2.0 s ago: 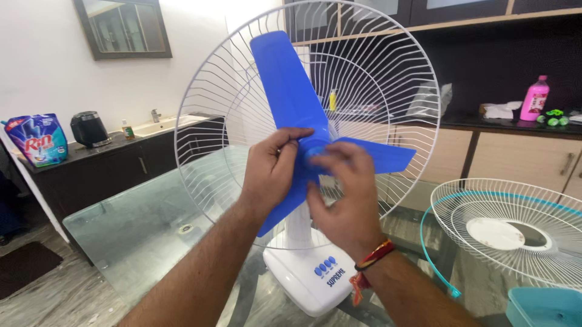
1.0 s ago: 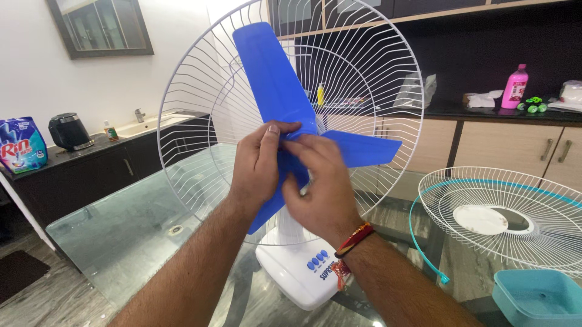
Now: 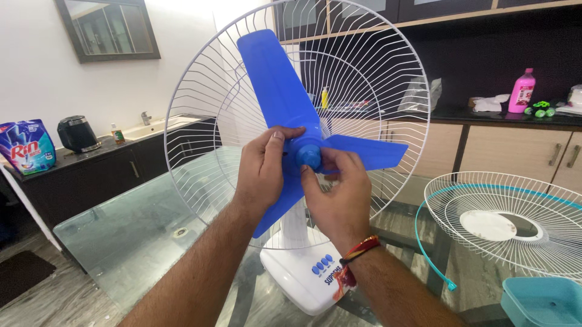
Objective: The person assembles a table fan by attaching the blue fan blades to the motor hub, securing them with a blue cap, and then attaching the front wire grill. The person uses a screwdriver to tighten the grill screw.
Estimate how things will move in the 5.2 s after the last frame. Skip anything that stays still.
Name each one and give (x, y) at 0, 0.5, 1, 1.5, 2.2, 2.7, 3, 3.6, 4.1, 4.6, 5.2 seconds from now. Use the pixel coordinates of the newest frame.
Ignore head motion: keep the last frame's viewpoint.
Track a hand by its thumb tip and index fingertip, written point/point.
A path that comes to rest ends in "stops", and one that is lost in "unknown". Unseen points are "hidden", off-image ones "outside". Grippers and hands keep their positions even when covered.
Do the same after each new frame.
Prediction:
right hand: (304, 167)/(316, 151) (305, 171)/(321, 154) (311, 165)/(323, 145) (309, 173)/(310, 144) (309, 171)/(320, 157) (310, 170)/(321, 149) (288, 170)/(284, 156) (295, 172)/(297, 151) (301, 169)/(304, 152) (304, 173)/(307, 151) (300, 166)/(310, 153)

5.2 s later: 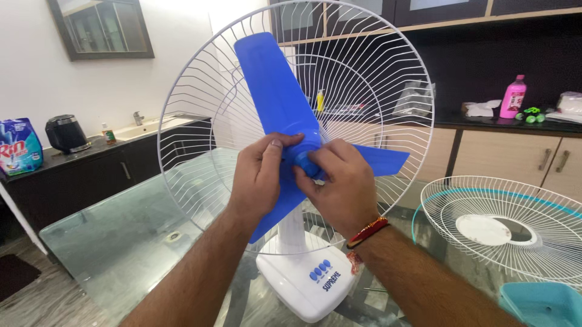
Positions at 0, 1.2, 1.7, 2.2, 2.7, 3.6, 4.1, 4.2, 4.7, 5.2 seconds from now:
left hand: (276, 144)/(298, 142) (278, 143)/(298, 143) (273, 141)/(295, 141) (274, 141)/(294, 144) (277, 142)/(295, 142) (290, 170)/(303, 142) (287, 159)/(300, 142) stops
right hand: (298, 173)/(308, 161) (297, 173)/(310, 162) (298, 172)/(314, 148) (302, 209)/(292, 211) (295, 174)/(303, 163) (313, 182)/(297, 165) (308, 180)/(298, 161) (306, 188)/(300, 165) (300, 186)/(298, 166) (304, 180)/(302, 160)

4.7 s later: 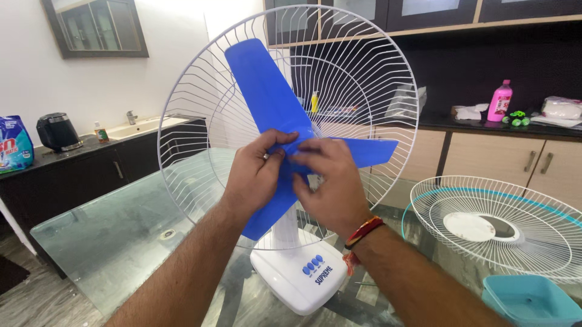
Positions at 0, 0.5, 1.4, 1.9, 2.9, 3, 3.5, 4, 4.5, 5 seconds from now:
left hand: (279, 151)/(294, 138) (283, 149)/(293, 141) (282, 149)/(292, 143) (284, 152)/(293, 138) (272, 146)/(248, 136) (272, 147)/(253, 137) (275, 151)/(272, 127) (273, 156)/(272, 126) (271, 155)/(276, 125) (271, 156)/(279, 126)
right hand: (296, 177)/(294, 159) (299, 173)/(297, 153) (298, 167)/(310, 159) (296, 167)/(308, 161) (290, 161)/(307, 153) (289, 167)/(300, 152) (286, 167)/(295, 147) (286, 171)/(294, 152) (285, 171)/(291, 151) (281, 174)/(294, 150)

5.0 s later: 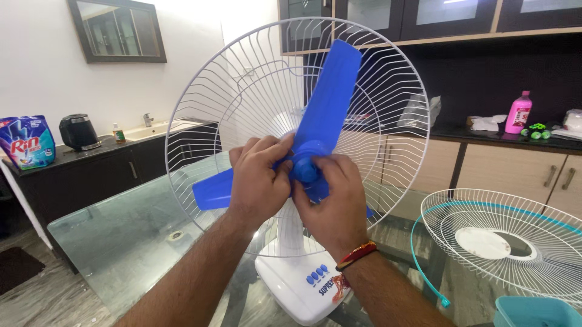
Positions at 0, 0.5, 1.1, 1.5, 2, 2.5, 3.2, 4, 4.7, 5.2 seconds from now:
blue hub cap: (306, 170) (309, 169) (308, 169) (306, 169) (307, 167) (311, 164) (312, 156) stops
white table fan body with rear grill: (292, 193) (292, 193) (292, 193) (292, 193) (292, 193) (292, 193) (292, 193) (274, 182) (295, 177) (295, 177)
green-handled screwdriver: hidden hidden hidden hidden hidden hidden (394, 300) (384, 297) (384, 292) (362, 273)
teal plastic rim strip: (502, 205) (502, 205) (502, 205) (502, 205) (502, 205) (502, 205) (502, 205) (502, 205) (530, 205) (529, 210)
left hand: (287, 164)/(297, 135) (287, 166)/(295, 134) (288, 165)/(295, 135) (287, 162)/(297, 131) (291, 165)/(293, 130) (289, 167)/(290, 131) (329, 240)/(337, 208) (309, 269)/(319, 251) (390, 303)/(386, 289) (362, 279)/(361, 268)
right hand: (297, 183)/(311, 160) (305, 177)/(318, 165) (301, 180)/(313, 173) (299, 184)/(318, 175) (300, 178)/(315, 169) (305, 173)/(320, 170) (373, 223)/(370, 214) (392, 310)/(393, 290) (412, 298)/(412, 281) (409, 291)/(403, 283)

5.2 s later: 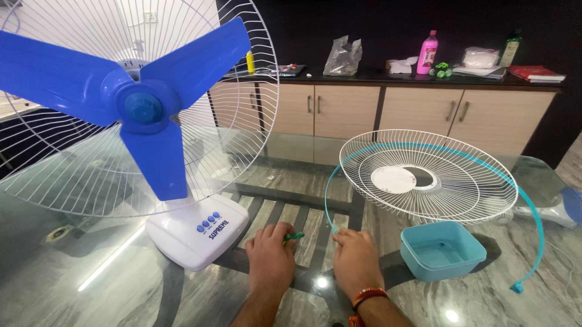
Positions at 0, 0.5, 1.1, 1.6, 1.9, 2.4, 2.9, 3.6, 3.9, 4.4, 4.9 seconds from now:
teal plastic rim strip: (433, 147) (426, 150) (417, 157) stops
white wire front grill: (420, 176) (420, 176) (423, 176) (421, 175) (405, 178) (348, 188) (347, 200) (344, 200) (344, 200) (358, 205) (375, 199)
light blue plastic tub: (442, 250) (442, 250) (442, 250) (442, 250) (442, 250) (442, 250) (468, 263) (478, 239) (485, 236) (514, 249) (514, 249)
left hand: (292, 242)/(290, 232) (289, 243)/(292, 226) (291, 246)/(287, 220) (293, 247)/(289, 222) (293, 245)/(290, 223) (297, 239)/(289, 202) (300, 243)/(295, 223) (299, 243)/(293, 230) (299, 243)/(293, 228) (314, 249)/(301, 223) (342, 256)/(328, 224)
right hand: (339, 243)/(334, 236) (337, 257)/(328, 248) (383, 212)/(393, 195) (401, 206)/(390, 205) (388, 210)/(379, 209) (345, 239)/(335, 234) (379, 263)/(376, 232) (462, 261)/(455, 248) (476, 262)/(468, 246) (412, 270)/(406, 260) (426, 265)/(427, 255)

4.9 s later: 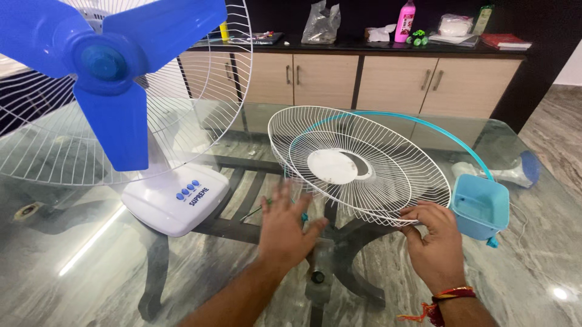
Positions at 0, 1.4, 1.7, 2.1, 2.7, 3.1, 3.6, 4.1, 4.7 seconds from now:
white wire front grill: (355, 166) (349, 222) (352, 230) stops
white round centre plate: (333, 166) (333, 166) (343, 235) (349, 208) (344, 215) (353, 214) (351, 212) (348, 218) (348, 216)
left hand: (323, 223)/(309, 194) (320, 230)/(324, 198) (337, 274)/(346, 212) (349, 218)/(355, 214) (334, 238)/(337, 232) (339, 233)/(343, 230) (312, 229)/(314, 203) (281, 202)/(283, 188) (259, 227)/(263, 197)
right hand: (401, 227)/(402, 218) (425, 301)/(425, 295) (463, 296)/(430, 275) (415, 270)/(407, 258) (393, 267)/(390, 250) (392, 260)/(391, 244) (371, 219)/(360, 211) (345, 252)/(355, 216) (346, 254)/(345, 221)

